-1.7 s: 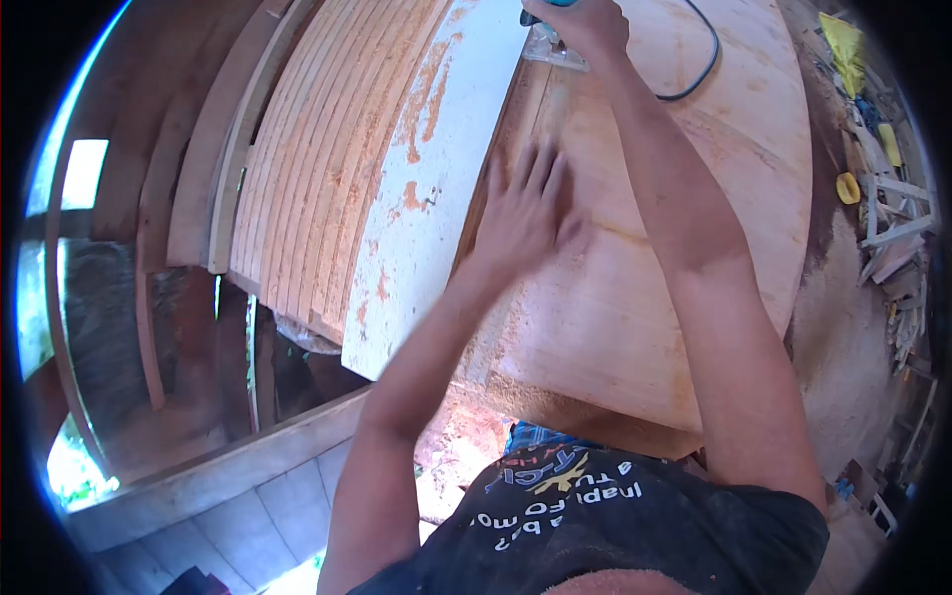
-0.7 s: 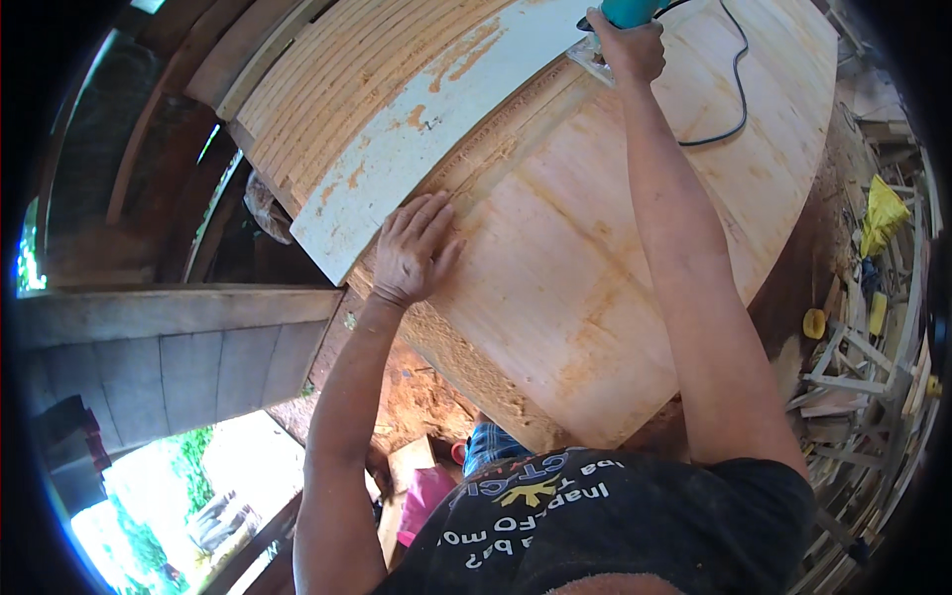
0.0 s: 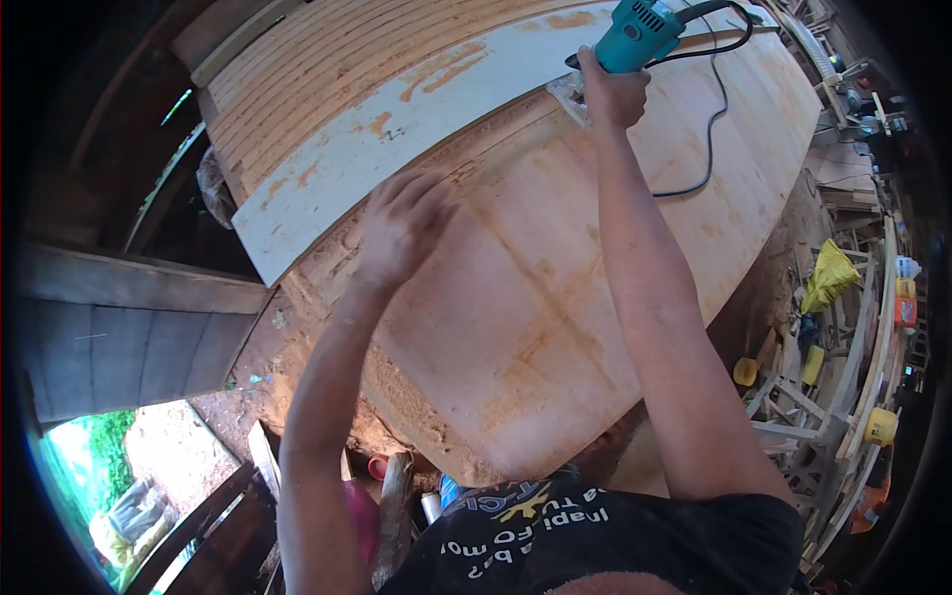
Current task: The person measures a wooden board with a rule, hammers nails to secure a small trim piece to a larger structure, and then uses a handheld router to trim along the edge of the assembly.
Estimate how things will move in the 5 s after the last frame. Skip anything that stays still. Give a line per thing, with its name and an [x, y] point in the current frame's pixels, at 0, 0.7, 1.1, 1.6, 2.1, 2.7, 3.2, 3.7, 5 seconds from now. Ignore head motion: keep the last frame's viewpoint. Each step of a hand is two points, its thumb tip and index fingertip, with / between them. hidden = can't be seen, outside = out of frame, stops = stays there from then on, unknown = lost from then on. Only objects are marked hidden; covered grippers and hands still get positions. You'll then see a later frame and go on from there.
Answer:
teal handheld trim router with black cord: [622, 51] [612, 50] [622, 44] [625, 43] [629, 44] [644, 40] [642, 41] [647, 41] [671, 35]
left hand: [453, 206]/[447, 179] [569, 123]/[557, 95] [580, 115]/[562, 88] [581, 111]/[564, 88] [587, 113]/[573, 86] [602, 102]/[585, 76] [602, 104]/[589, 78] [610, 99]/[592, 73] [637, 89]/[616, 64]
right hand: [575, 47]/[627, 69] [574, 50]/[622, 69] [578, 47]/[631, 66] [579, 43]/[631, 64] [593, 45]/[636, 62] [601, 38]/[647, 63] [608, 38]/[649, 62] [617, 38]/[653, 60] [636, 35]/[673, 56]

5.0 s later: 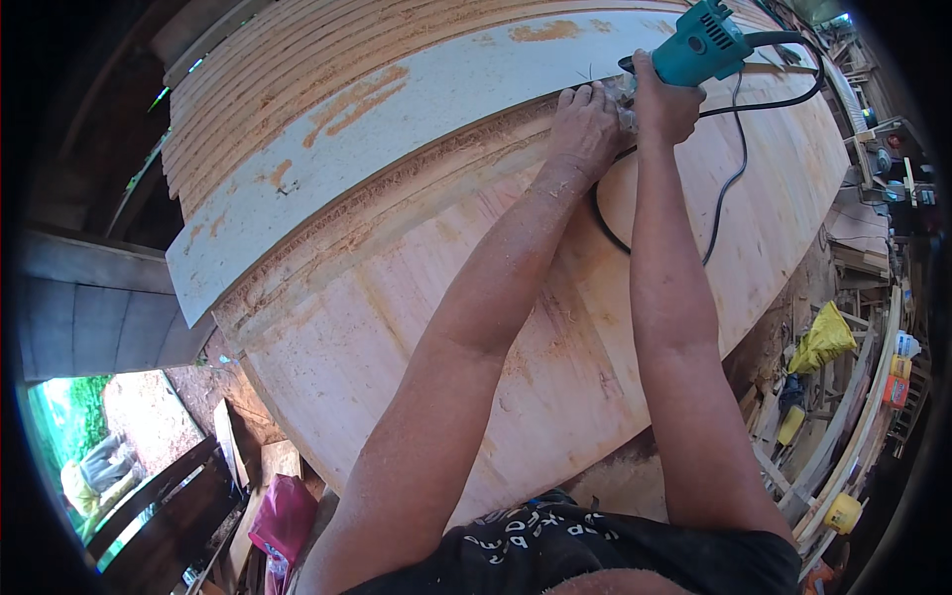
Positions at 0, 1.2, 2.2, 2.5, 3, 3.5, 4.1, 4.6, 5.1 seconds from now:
teal handheld trim router with black cord: [683, 59] [699, 56] [698, 60] [707, 58] [710, 60] [714, 57] [717, 56] [722, 57] [730, 59]
left hand: [627, 124]/[606, 90] [645, 114]/[627, 85] [646, 110]/[635, 85] [655, 110]/[640, 85] [662, 116]/[645, 84] [668, 107]/[650, 82] [665, 106]/[654, 80] [673, 106]/[660, 79] [683, 103]/[670, 78]
right hand: [634, 54]/[683, 87] [655, 52]/[699, 81] [662, 48]/[700, 81] [668, 51]/[707, 80] [672, 54]/[710, 81] [677, 49]/[716, 79] [682, 50]/[717, 77] [689, 51]/[722, 78] [697, 50]/[726, 75]

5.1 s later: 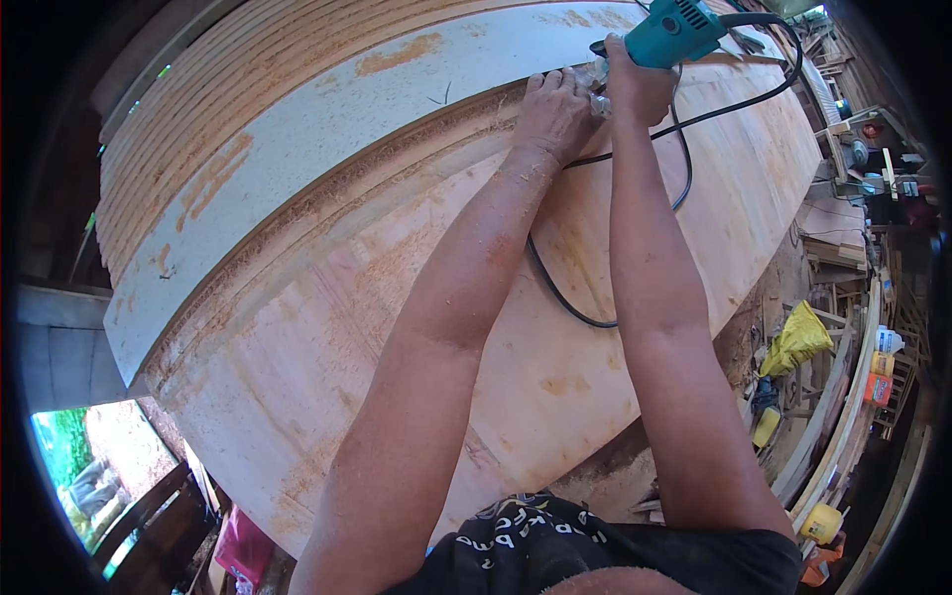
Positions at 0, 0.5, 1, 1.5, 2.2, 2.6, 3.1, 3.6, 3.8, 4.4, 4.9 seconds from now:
teal handheld trim router with black cord: [654, 43] [666, 43] [670, 44] [672, 44] [681, 45] [687, 44] [690, 45] [696, 45] [698, 46] [700, 46] [706, 47]
left hand: [594, 106]/[578, 77] [605, 104]/[589, 83] [613, 104]/[598, 82] [619, 100]/[602, 75] [631, 99]/[614, 75] [638, 94]/[622, 74] [643, 97]/[626, 73] [647, 95]/[630, 71] [647, 98]/[633, 68] [652, 96]/[637, 66] [658, 95]/[643, 66]
right hand: [608, 38]/[654, 64] [619, 38]/[668, 66] [627, 39]/[672, 71] [630, 37]/[674, 69] [642, 38]/[683, 70] [650, 35]/[688, 66] [650, 39]/[679, 59] [657, 37]/[680, 56] [657, 38]/[679, 54] [662, 39]/[692, 59] [668, 38]/[694, 58]

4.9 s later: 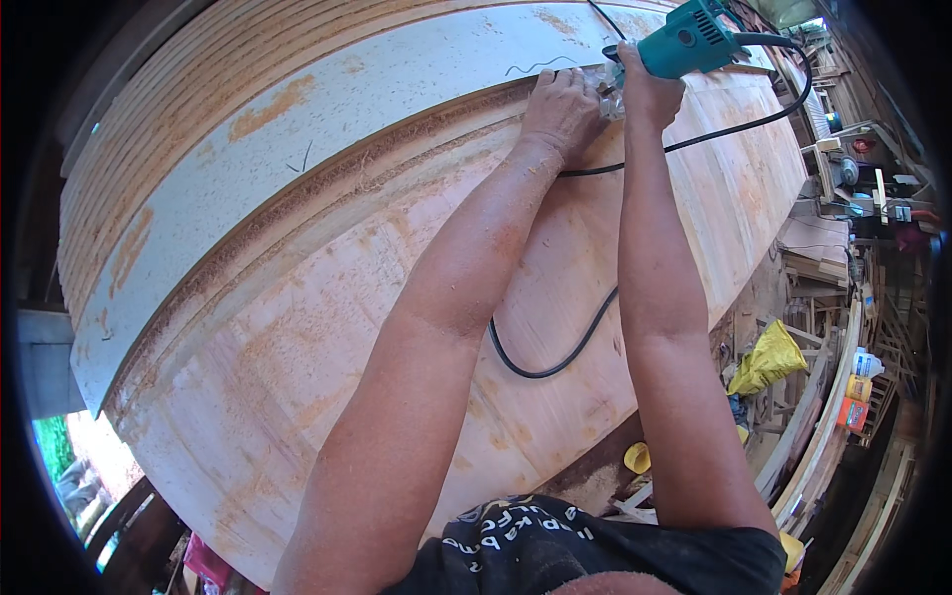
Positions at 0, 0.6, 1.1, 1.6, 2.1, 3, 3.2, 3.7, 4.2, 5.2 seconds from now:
teal handheld trim router with black cord: [668, 54] [676, 52] [682, 54] [686, 52] [690, 53] [694, 52] [696, 53] [699, 49] [705, 51] [707, 53]
left hand: [602, 114]/[585, 79] [615, 107]/[598, 78] [620, 103]/[607, 77] [625, 101]/[608, 73] [634, 100]/[616, 73] [645, 103]/[627, 77] [647, 102]/[629, 79] [646, 90]/[633, 78] [648, 85]/[635, 78] [658, 94]/[640, 77]
right hand: [618, 44]/[655, 67] [630, 42]/[655, 64] [638, 45]/[670, 66] unknown

